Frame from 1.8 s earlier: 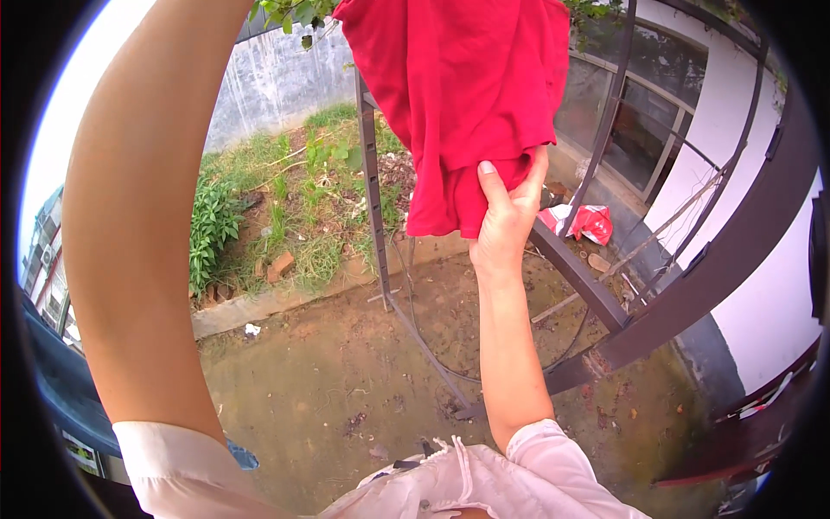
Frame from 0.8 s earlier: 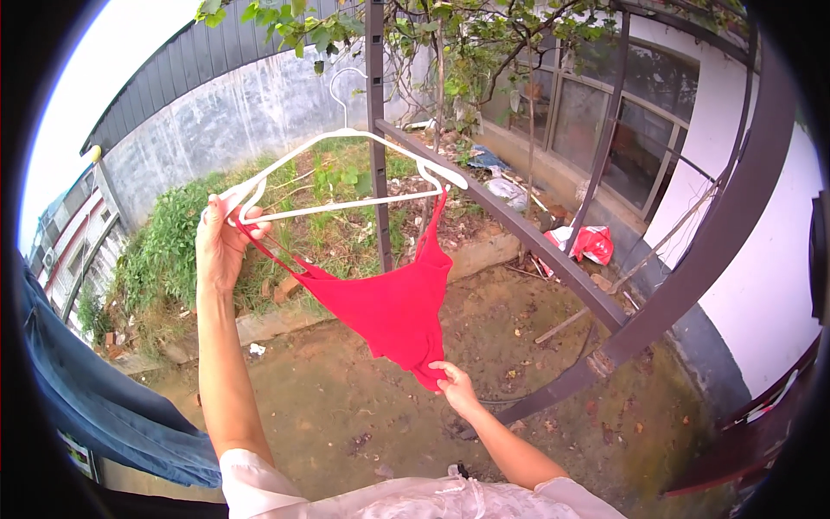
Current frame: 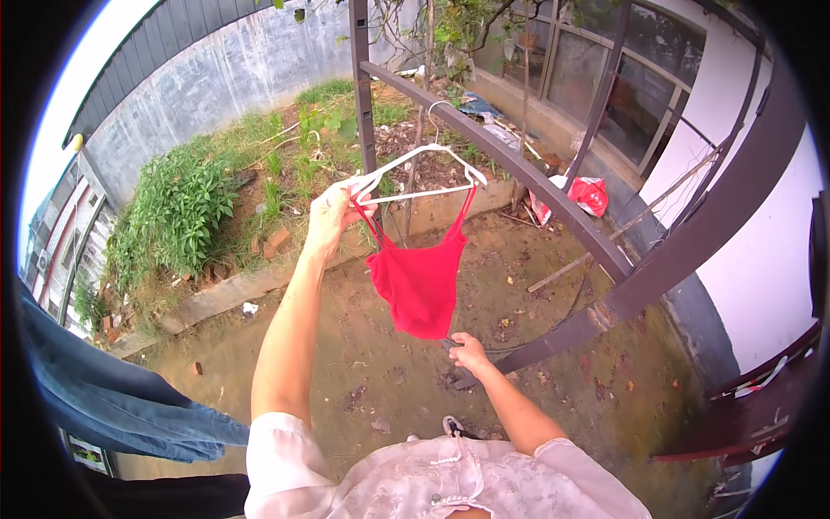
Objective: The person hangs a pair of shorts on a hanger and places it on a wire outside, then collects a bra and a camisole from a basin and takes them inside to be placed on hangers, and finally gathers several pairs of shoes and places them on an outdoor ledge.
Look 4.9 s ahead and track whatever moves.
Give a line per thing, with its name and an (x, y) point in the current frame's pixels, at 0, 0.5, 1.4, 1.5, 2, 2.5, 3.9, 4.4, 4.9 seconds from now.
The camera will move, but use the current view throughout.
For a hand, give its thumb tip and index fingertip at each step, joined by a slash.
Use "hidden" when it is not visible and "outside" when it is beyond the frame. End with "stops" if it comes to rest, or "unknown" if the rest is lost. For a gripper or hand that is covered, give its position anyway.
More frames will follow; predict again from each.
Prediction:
red camisole on white hanger: (418, 270) (419, 236) (436, 243) (436, 243) (436, 243) hidden hidden hidden hidden
left hand: (346, 185)/(360, 181) (354, 204)/(362, 197) (476, 399)/(462, 421) (505, 410)/(488, 428) (581, 489)/(569, 499) (660, 456)/(652, 463) unknown
right hand: (450, 350)/(452, 335) (459, 386)/(456, 381) (516, 498)/(518, 490) (556, 511)/(559, 497) unknown

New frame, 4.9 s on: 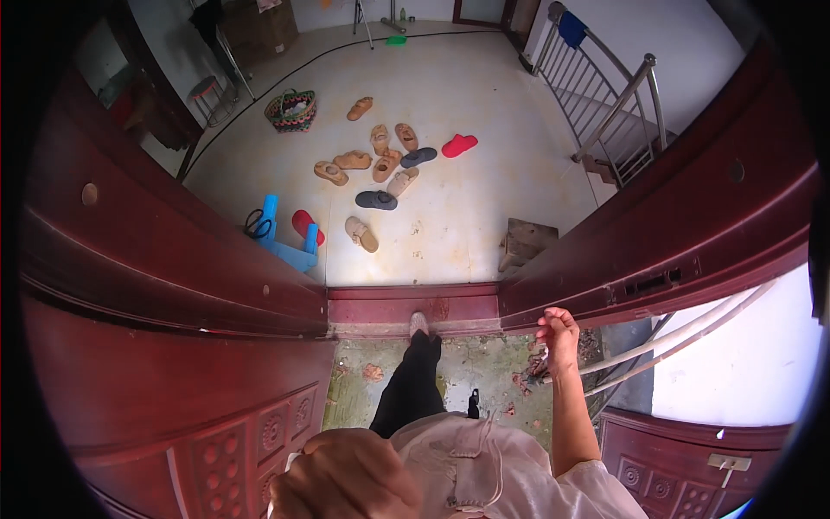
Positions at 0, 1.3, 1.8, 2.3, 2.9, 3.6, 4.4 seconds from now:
red knitted slipper: (307, 227) (307, 227) (307, 227) (307, 227) (318, 227) (354, 175) (375, 278)
red knitted slipper: (459, 145) (459, 145) (459, 145) (459, 145) (475, 162) (359, 164) (385, 264)
dark gray slipper: (376, 200) (376, 200) (376, 200) (376, 200) (376, 200) (376, 200) (387, 214)
left hand: outside (446, 162)/(440, 170) (468, 184)/(471, 190) (361, 226)/(362, 231) (316, 219)/(312, 233) (369, 163)/(368, 170) (386, 267)/(378, 275)
right hand: (550, 314)/(547, 310) (481, 154)/(478, 154) (512, 133)/(512, 143) (478, 144)/(479, 146) (484, 162)/(487, 160) (368, 158)/(366, 163) (401, 218)/(395, 217)

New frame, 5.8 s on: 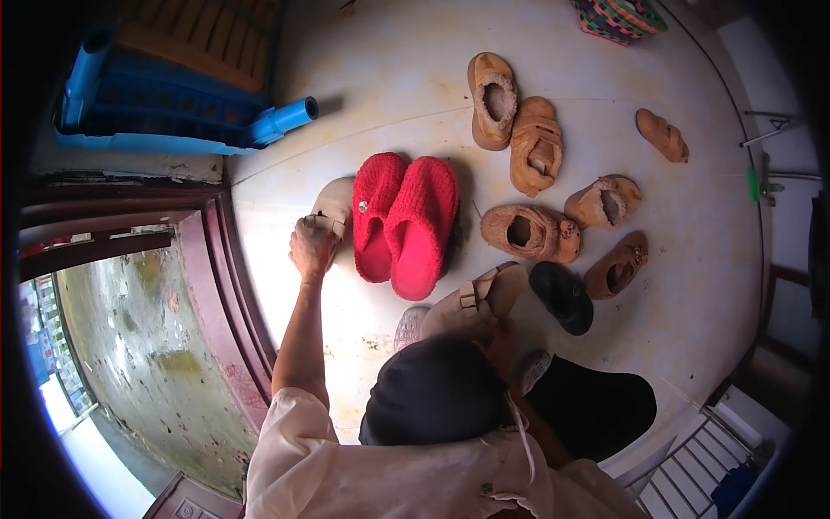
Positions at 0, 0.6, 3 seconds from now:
red knitted slipper: (377, 215) (385, 169) hidden
beige buckled clog: (332, 214) (373, 221) hidden
beige buckled clog: (473, 306) (454, 241) hidden
left hand: (330, 234)/(304, 220) (347, 230)/(348, 223) unknown
right hand: (494, 322)/(489, 321) (468, 232)/(468, 221) unknown

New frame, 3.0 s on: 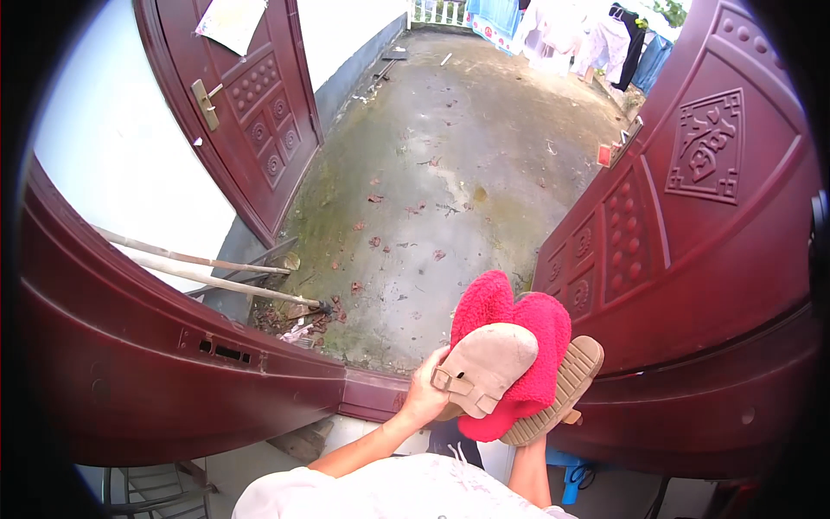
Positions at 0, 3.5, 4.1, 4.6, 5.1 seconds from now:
red knitted slipper: (481, 305) (422, 12) (433, 8) (456, 12) (466, 13)
red knitted slipper: (532, 357) (433, 13) (443, 9) (464, 13) (474, 15)
beige buckled clog: (482, 368) (423, 15) (434, 11) (457, 15) (467, 15)
left hand: (461, 380)/(452, 347) (419, 15)/(417, 15) (432, 11)/(430, 11) (454, 14)/(452, 15) (465, 15)/(463, 15)

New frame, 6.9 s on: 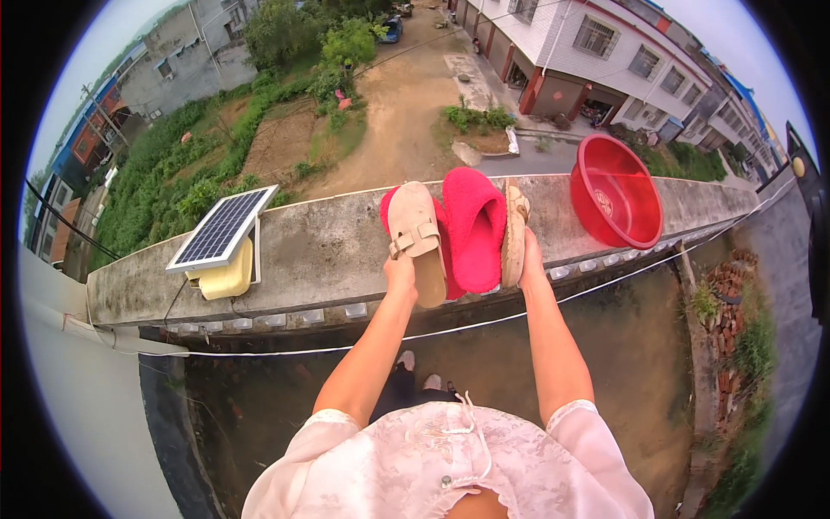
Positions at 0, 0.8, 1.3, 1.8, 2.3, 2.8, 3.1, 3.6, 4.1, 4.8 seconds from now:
red knitted slipper: (418, 234) (413, 243) (413, 243) (413, 243) (413, 243) (413, 243) (413, 243) (433, 245) (446, 190) (412, 244)
red knitted slipper: (473, 228) (459, 218) (459, 218) (459, 218) (459, 218) (459, 218) (459, 218) (497, 193) (541, 221) (535, 220)
beige buckled clog: (416, 240) (342, 263) (343, 256) (359, 241) stops
beige buckled clog: (515, 234) (546, 230) (537, 231) (562, 258) (405, 240) (295, 265) stops
left hand: (408, 241)/(407, 240) (330, 285)/(304, 272) (336, 252)/(341, 251) (355, 241)/(355, 238) (320, 283)/(299, 260) (325, 316)/(309, 295) (370, 287)/(374, 267) (425, 236)/(423, 236) (409, 197)/(416, 188) (420, 238)/(418, 233)
right hand: (526, 227)/(514, 224) (535, 238)/(562, 218) (534, 239)/(548, 209) (573, 249)/(575, 256) (441, 248)/(435, 228) (303, 274)/(286, 261) (460, 221)/(481, 215) (541, 210)/(536, 186) (565, 219)/(560, 218) (559, 215)/(553, 202)

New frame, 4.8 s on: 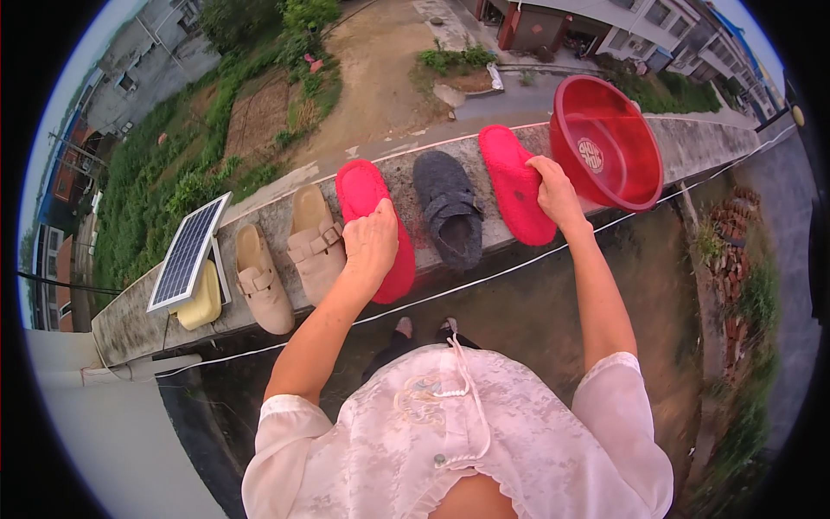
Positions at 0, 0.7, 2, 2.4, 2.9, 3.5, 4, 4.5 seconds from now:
dark gray slipper: (447, 209) (469, 208) (457, 210) hidden hidden hidden hidden hidden
red plastic basin: (606, 144) (606, 144) (613, 339) (480, 487) outside outside outside outside
left hand: (384, 221)/(381, 217) (454, 216)/(447, 213) (495, 335)/(475, 344) (536, 435)/(529, 437) outside unknown
right hand: (543, 177)/(535, 162) (516, 212)/(517, 198) (571, 384)/(571, 379) (452, 478)/(453, 474) (386, 503)/(388, 500) outside outside outside

